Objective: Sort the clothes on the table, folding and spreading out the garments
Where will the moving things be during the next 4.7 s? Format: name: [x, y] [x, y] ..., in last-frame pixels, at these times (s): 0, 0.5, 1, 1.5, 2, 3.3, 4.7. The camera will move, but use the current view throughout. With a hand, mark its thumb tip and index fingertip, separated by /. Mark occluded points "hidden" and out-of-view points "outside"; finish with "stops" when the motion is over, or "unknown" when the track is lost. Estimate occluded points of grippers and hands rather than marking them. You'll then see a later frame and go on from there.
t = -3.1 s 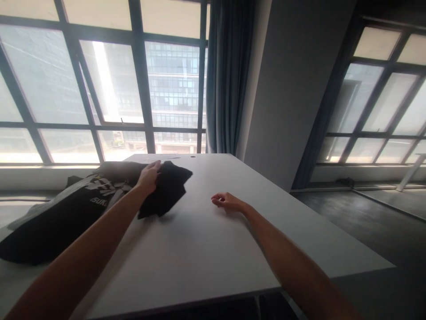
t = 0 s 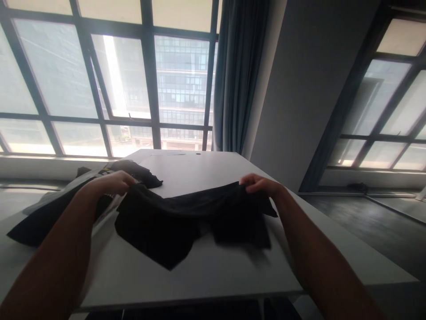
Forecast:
black T-shirt: [196, 212] [194, 205] [197, 203] [202, 198] [201, 196] [193, 212] [200, 196]
right hand: [237, 182]/[237, 182] [233, 180]/[232, 182] [239, 197]/[242, 193] [238, 199]/[241, 196] [248, 195]/[244, 191] [250, 175]/[252, 174] [259, 204]/[261, 201]

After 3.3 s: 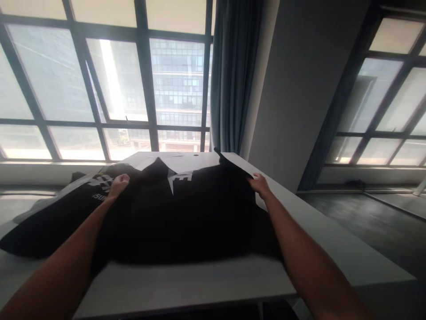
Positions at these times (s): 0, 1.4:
black T-shirt: [190, 213] [197, 197]
right hand: [246, 174]/[249, 173] [256, 203]/[258, 200]

